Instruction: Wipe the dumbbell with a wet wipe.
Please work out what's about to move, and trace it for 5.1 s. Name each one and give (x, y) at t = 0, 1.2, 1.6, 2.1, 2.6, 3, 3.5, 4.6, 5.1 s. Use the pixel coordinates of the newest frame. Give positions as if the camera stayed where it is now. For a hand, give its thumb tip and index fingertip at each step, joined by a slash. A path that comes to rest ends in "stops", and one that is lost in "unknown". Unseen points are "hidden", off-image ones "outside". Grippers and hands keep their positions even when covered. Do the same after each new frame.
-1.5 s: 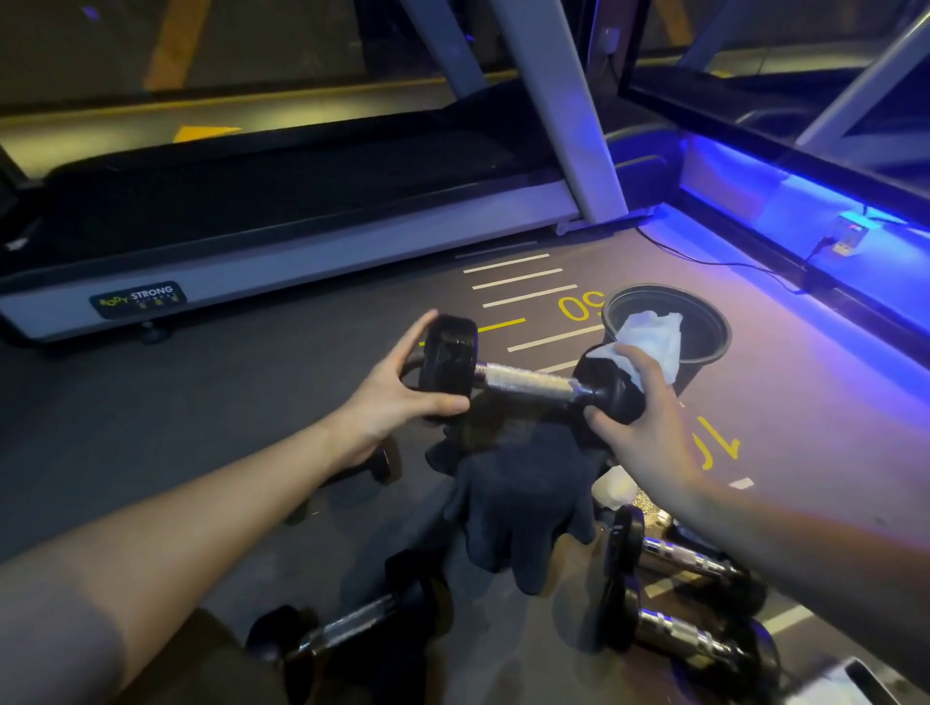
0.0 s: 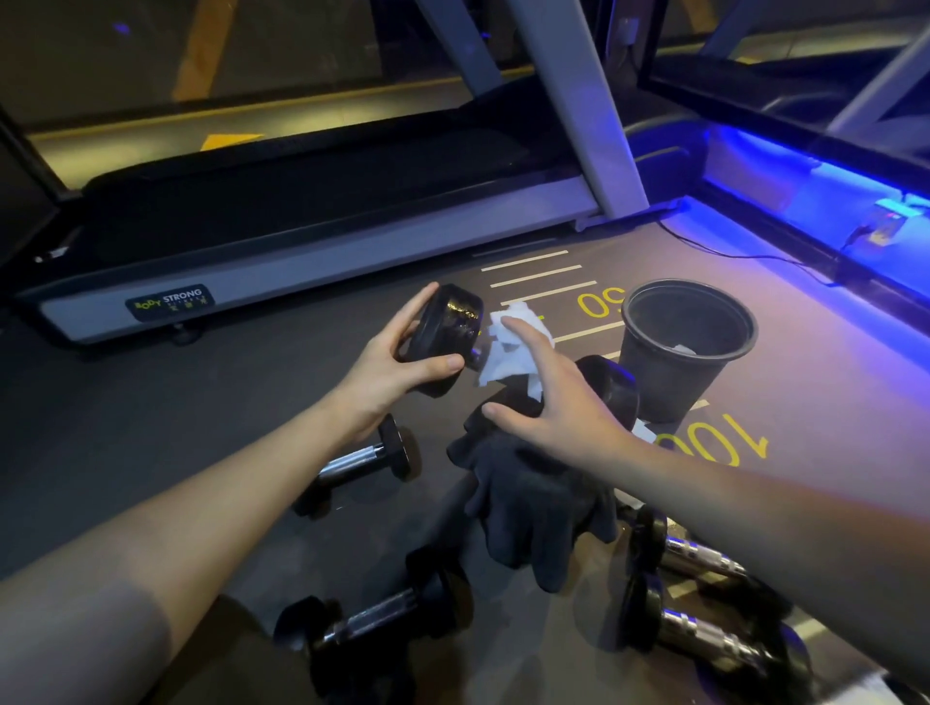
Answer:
white wet wipe: (513, 346) (495, 363) (494, 361) stops
right hand: (487, 406)/(505, 316) (469, 374)/(486, 337) (464, 365)/(477, 348) (471, 381)/(478, 327) (457, 375)/(474, 358) (463, 376)/(481, 367) (468, 383)/(480, 372) (479, 364)/(483, 357) (471, 383)/(486, 377)

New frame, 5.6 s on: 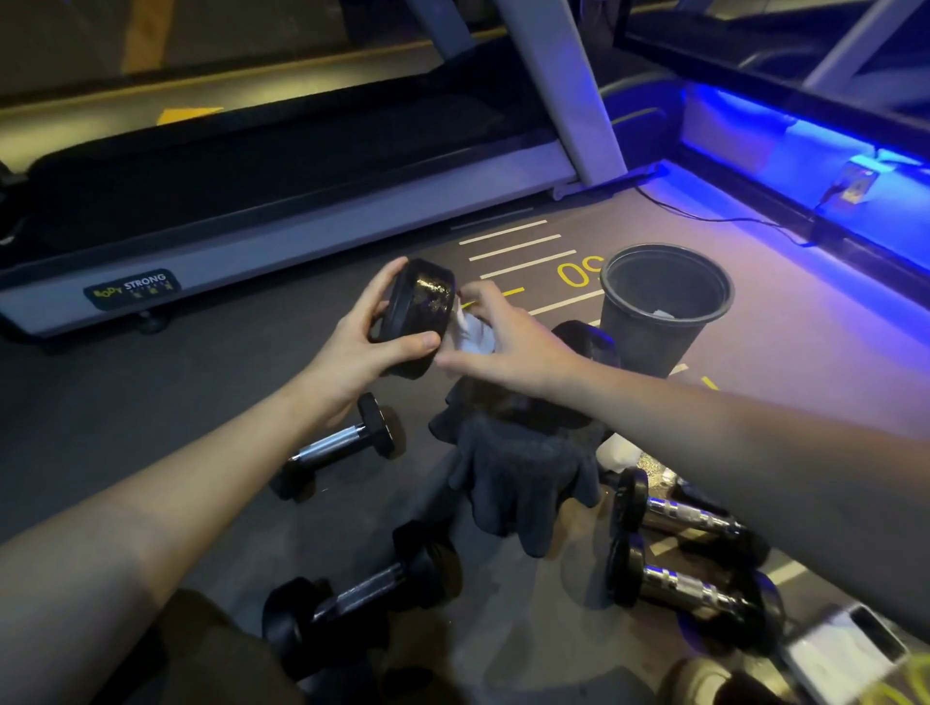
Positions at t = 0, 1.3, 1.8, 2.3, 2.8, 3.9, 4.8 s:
white wet wipe: (474, 334) (495, 348) (484, 343) (474, 344) (473, 342) (502, 350) (523, 366)
right hand: (435, 361)/(454, 304) (482, 362)/(520, 354) (465, 360)/(481, 343) (474, 342)/(480, 332) (474, 348)/(485, 332) (495, 374)/(521, 357) (527, 376)/(523, 330)

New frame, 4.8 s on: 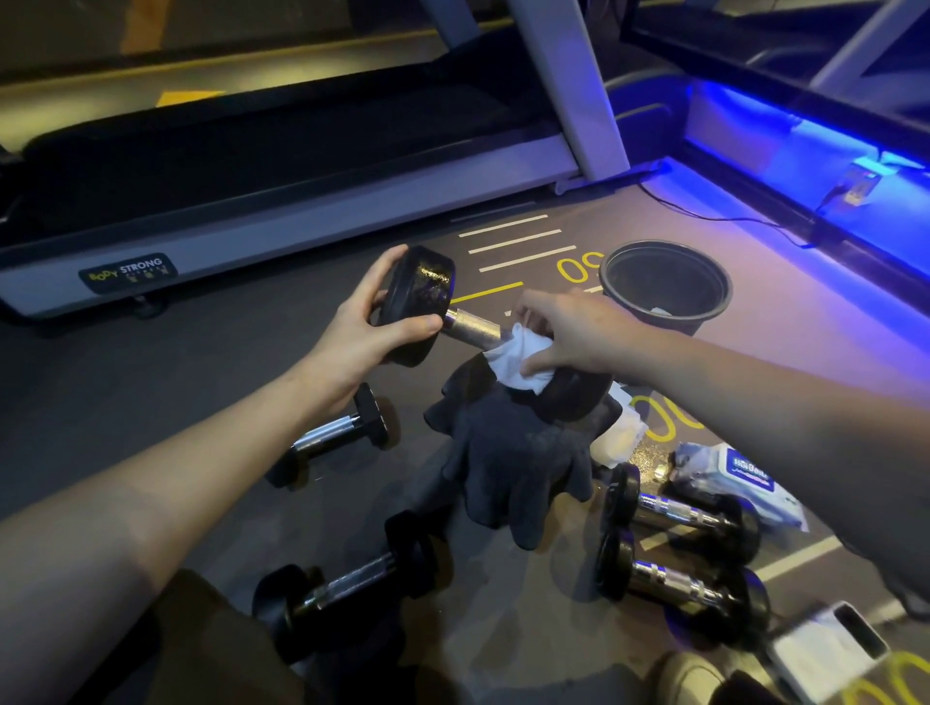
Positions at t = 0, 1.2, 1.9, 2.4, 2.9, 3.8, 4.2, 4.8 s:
black dumbbell with chrome handle: (488, 334) (490, 337) (482, 336) (483, 336) (488, 339) (487, 343) (468, 359) (463, 361)
white wet wipe: (519, 359) (524, 346) (519, 343) (535, 323) (554, 296) (596, 322) (574, 326) (564, 323)
left hand: (437, 326)/(409, 248) (446, 332)/(417, 246) (431, 330)/(409, 251) (431, 327)/(405, 250) (429, 329)/(405, 252) (431, 345)/(404, 256) (415, 372)/(391, 283) (408, 360)/(396, 300)
right hand: (522, 369)/(519, 323) (516, 374)/(531, 328) (520, 377)/(523, 321) (528, 346)/(537, 295) (558, 306)/(555, 275) (537, 370)/(580, 308) (525, 372)/(546, 314) (524, 361)/(536, 307)

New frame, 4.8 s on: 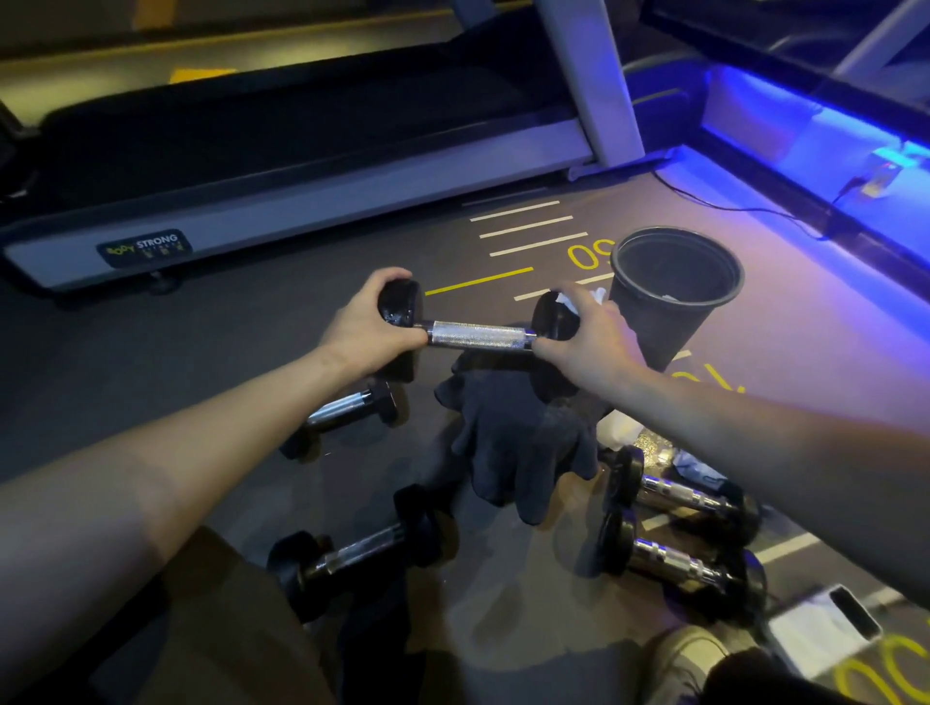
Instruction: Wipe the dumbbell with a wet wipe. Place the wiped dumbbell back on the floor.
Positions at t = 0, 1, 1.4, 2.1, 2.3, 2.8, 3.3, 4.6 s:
black dumbbell with chrome handle: (477, 336) (320, 390) (320, 437) (351, 471) (347, 464) (351, 471) stops
white wet wipe: (577, 301) (391, 330) (380, 379) (396, 417) (397, 415) (419, 472) (409, 499) (411, 453)
black dumbbell with chrome handle: (360, 551) (360, 551) (360, 551) (360, 551) (360, 551) (366, 546) (364, 547) (348, 496)
left hand: (424, 333)/(413, 274) (260, 404)/(243, 352) (266, 449)/(255, 407) (307, 488)/(293, 455) (301, 483)/(290, 443) (318, 547)/(282, 494) (323, 582)/(310, 519) (288, 518)/(287, 470)
right hand: (536, 338)/(549, 285) (368, 373)/(365, 329) (361, 416)/(359, 378) (386, 450)/(380, 431) (397, 449)/(390, 425) (408, 530)/(405, 477) (400, 561)/(390, 492) (385, 489)/(388, 432)

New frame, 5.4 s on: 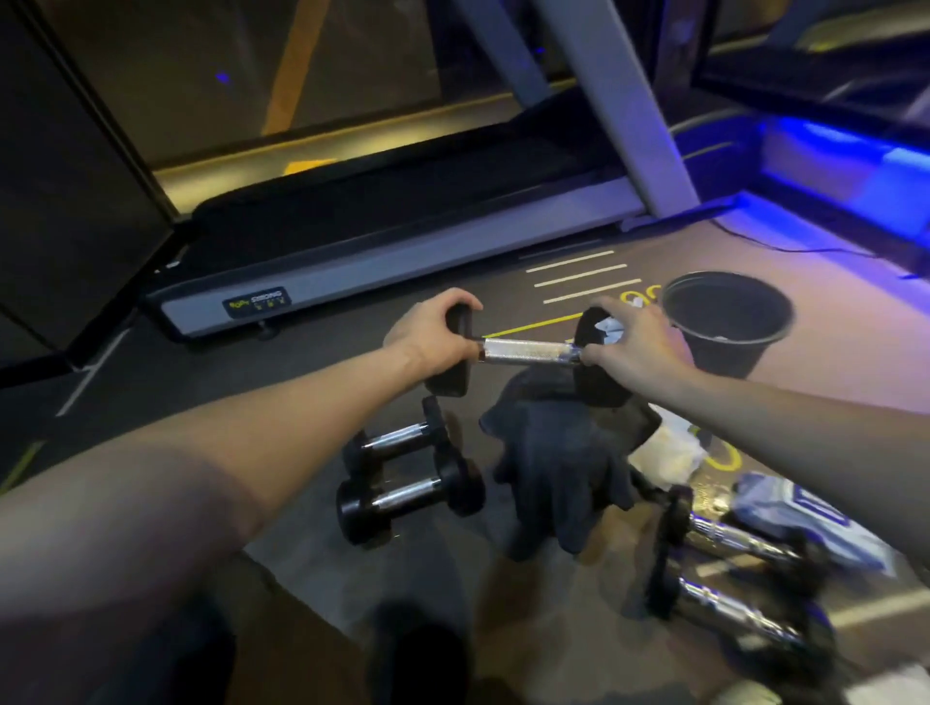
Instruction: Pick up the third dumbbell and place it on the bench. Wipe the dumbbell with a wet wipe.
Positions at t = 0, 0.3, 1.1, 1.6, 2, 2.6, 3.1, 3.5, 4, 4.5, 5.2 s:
white wet wipe: (612, 329) (667, 334) (665, 347) (662, 338) (633, 326) (636, 340) (577, 300) (526, 317) (520, 336) (523, 318) (521, 319)
black dumbbell with chrome handle: (526, 352) (579, 360) (578, 372) (576, 365) (541, 326) (549, 338) stops
left hand: (478, 351)/(480, 307) (529, 360)/(534, 317) (517, 403)/(505, 321) (517, 397)/(501, 312) (486, 318)/(467, 252) (493, 335)/(481, 259) stops
right hand: (579, 350)/(590, 298) (637, 358)/(641, 311) (630, 368)/(636, 324) (632, 356)/(633, 317) (600, 338)/(609, 300) (597, 351)/(615, 309) (552, 327)/(561, 267) (489, 350)/(521, 274) (522, 327)/(516, 316) (502, 335)/(513, 308) (511, 333)/(510, 315)

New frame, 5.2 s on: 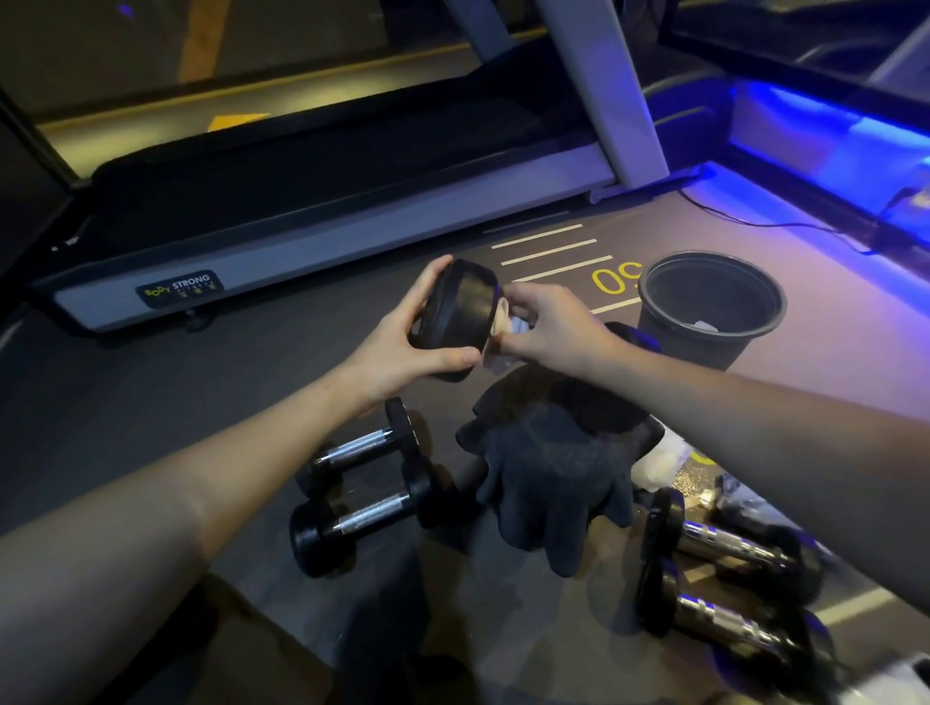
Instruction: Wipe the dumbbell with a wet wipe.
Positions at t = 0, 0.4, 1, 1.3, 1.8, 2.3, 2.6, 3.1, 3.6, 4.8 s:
white wet wipe: (506, 327) (510, 333) (516, 335) (511, 334) (504, 334) (504, 330) (504, 335) (507, 338) (513, 353) (557, 364)
left hand: (478, 359)/(456, 257) (475, 363)/(454, 263) (481, 372)/(465, 264) (495, 375)/(471, 261) (485, 372)/(462, 267) (488, 376)/(465, 264) (488, 375)/(466, 264) (493, 376)/(474, 262) (487, 373)/(469, 259) (493, 368)/(474, 257)
right hand: (493, 344)/(491, 321) (484, 358)/(504, 335) (490, 361)/(505, 353) (509, 352)/(516, 338) (486, 361)/(503, 351) (495, 361)/(518, 361) (495, 355)/(511, 353) (496, 349)/(510, 341) (495, 354)/(500, 312) (556, 372)/(550, 337)

